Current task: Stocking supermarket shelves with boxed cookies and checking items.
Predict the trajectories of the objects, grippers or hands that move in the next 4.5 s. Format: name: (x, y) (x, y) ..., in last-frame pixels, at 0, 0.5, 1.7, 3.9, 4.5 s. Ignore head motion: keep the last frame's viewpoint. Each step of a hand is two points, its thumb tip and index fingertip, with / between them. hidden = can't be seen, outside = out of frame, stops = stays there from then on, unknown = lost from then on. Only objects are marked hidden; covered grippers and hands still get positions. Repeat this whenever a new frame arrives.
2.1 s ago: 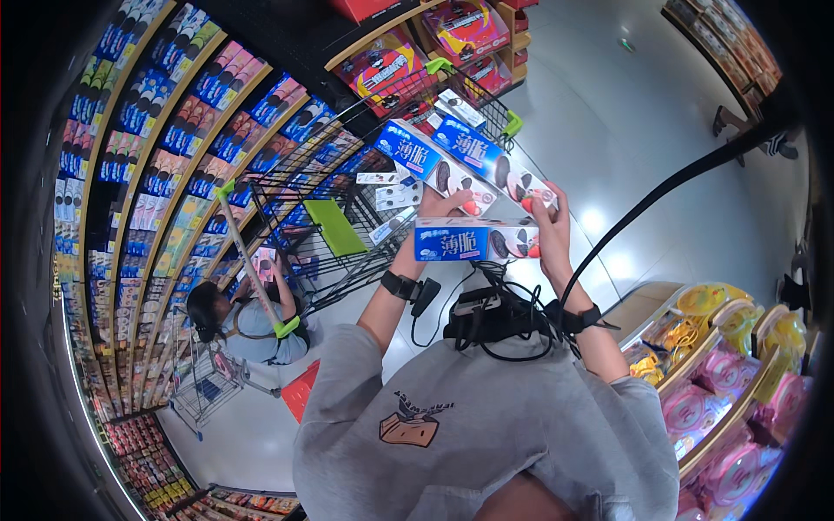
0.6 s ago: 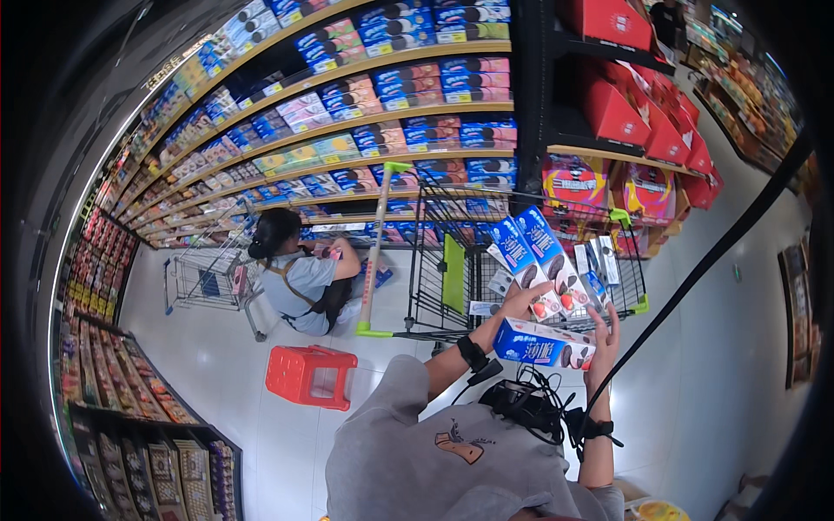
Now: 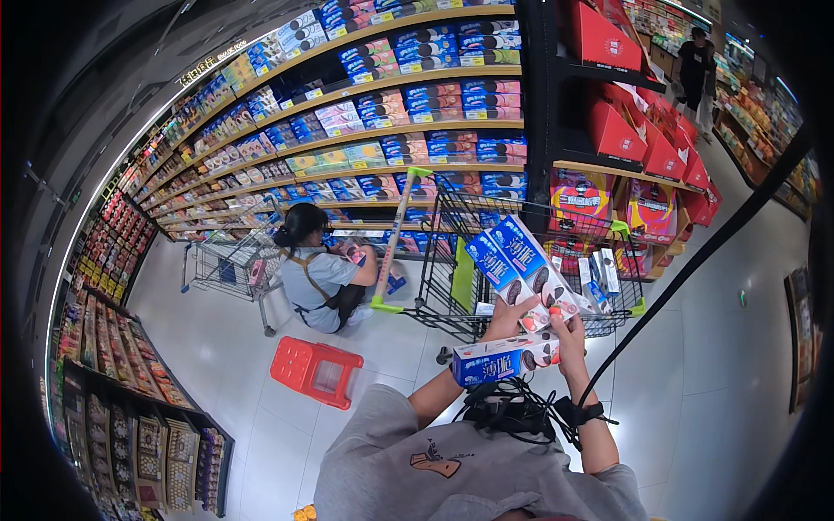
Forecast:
blue and white Oreo Thins box: (506, 279) (505, 311) (436, 266) (424, 305) (418, 314)
blue and white Oreo Thins box: (534, 266) (537, 300) (474, 251) (454, 287) (446, 296)
blue and white Oreo Thins box: (506, 359) (506, 399) (442, 385) (418, 393) (418, 392)
left hand: (537, 297)/(534, 281) (538, 338)/(532, 314) (381, 446)/(439, 401) (424, 244)/(430, 220) (430, 250)/(424, 244)
right hand: (553, 313)/(556, 302) (547, 355)/(550, 338) (480, 331)/(484, 307) (462, 342)/(473, 324) (456, 343)/(464, 326)

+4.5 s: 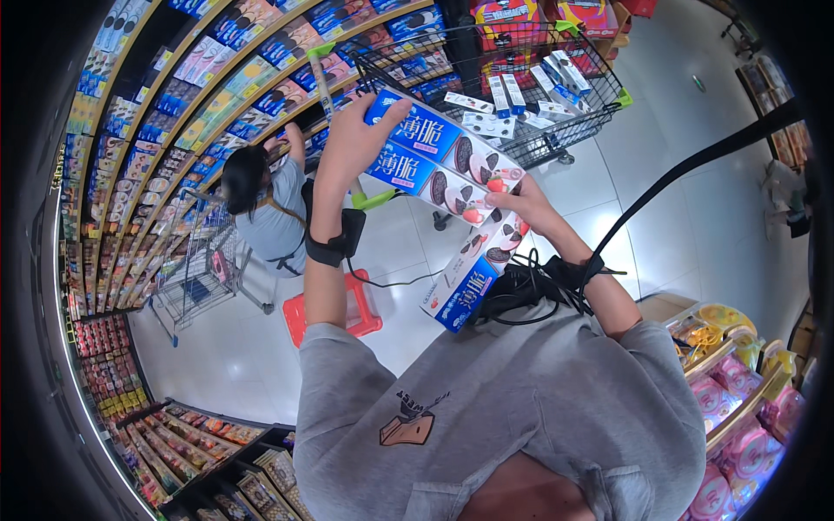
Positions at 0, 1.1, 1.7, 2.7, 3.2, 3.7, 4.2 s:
blue and white Oreo Thins box: (427, 184) (416, 231) (452, 212) (468, 204) stops
blue and white Oreo Thins box: (450, 146) (438, 184) (488, 182) (503, 173) stops
left hand: (408, 99)/(387, 103) (401, 154)/(425, 157) (459, 159)/(474, 168) (466, 149)/(483, 167) stops
right hand: (487, 193)/(480, 172) (510, 191)/(495, 165) (494, 200)/(485, 154) (500, 192)/(496, 149) stops

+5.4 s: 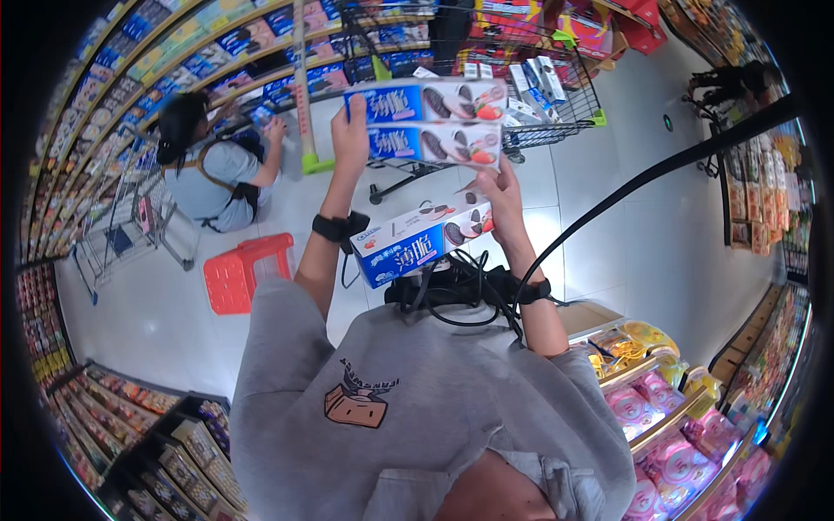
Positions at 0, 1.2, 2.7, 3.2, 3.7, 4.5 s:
blue and white Oreo Thins box: (427, 143) (395, 162) (394, 207) (400, 212) stops
blue and white Oreo Thins box: (427, 103) (398, 123) (420, 156) (428, 160) stops
blue and white Oreo Thins box: (424, 238) (440, 224) (416, 265) stops
left hand: (358, 95)/(368, 108) (317, 159)/(328, 148) (360, 135)/(389, 145) (379, 137)/(403, 150) stops
right hand: (473, 174)/(482, 147) (473, 144)/(473, 113) (431, 204)/(435, 113) (430, 209)/(425, 123) (433, 205)/(428, 129) (432, 203)/(430, 129)

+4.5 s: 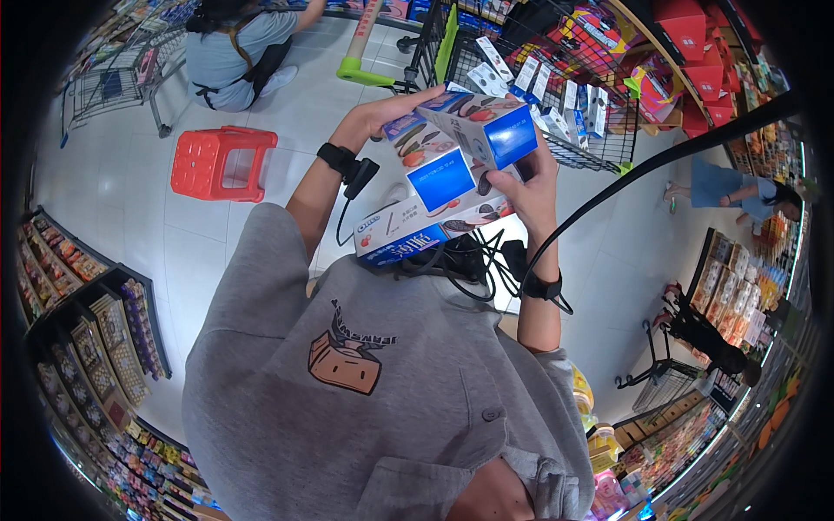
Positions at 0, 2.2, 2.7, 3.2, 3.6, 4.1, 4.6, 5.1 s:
blue and white Oreo Thins box: (429, 165) (424, 169) (421, 175) (310, 101) (296, 144) (284, 127) (274, 58) (292, 38)
blue and white Oreo Thins box: (486, 128) (481, 130) (467, 135) (490, 130) (452, 142) (420, 113) (391, 63) (429, 84)
blue and white Oreo Thins box: (427, 228) (426, 229) (428, 218) (449, 188) (416, 200) (386, 178) (353, 129) (397, 146)
left hand: (442, 85)/(455, 107) (440, 90)/(453, 114) (417, 102)/(429, 127) (284, 122)/(338, 119) (312, 143)/(320, 146) (289, 125)/(300, 124) (295, 79)/(294, 77) (308, 58)/(307, 36)
right hand: (481, 174)/(510, 102) (480, 170)/(505, 103) (486, 155)/(509, 122) (527, 155)/(537, 137) (494, 160)/(498, 143) (467, 136)/(472, 117) (438, 88)/(450, 77) (482, 114)/(472, 108)

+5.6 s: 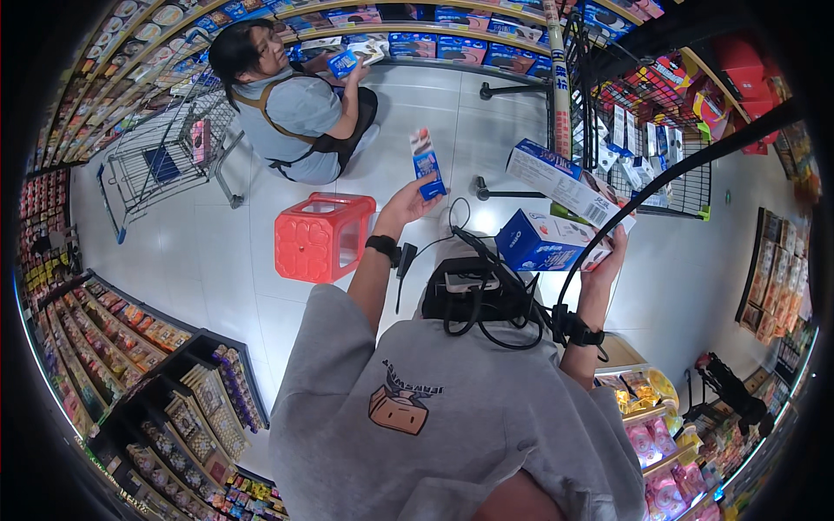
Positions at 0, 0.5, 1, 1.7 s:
blue and white Oreo Thins box: (426, 164) (410, 161) (397, 113) (397, 113)
blue and white Oreo Thins box: (568, 186) (561, 186) (564, 184) (484, 199)
blue and white Oreo Thins box: (550, 242) (544, 238) (546, 237) (475, 284)
left hand: (438, 174)/(442, 175) (421, 159)/(425, 168) (394, 152)/(413, 161) (417, 175)/(440, 174)
right hand: (625, 226)/(610, 213) (614, 222)/(608, 207) (612, 219)/(606, 204) (531, 223)/(539, 194)

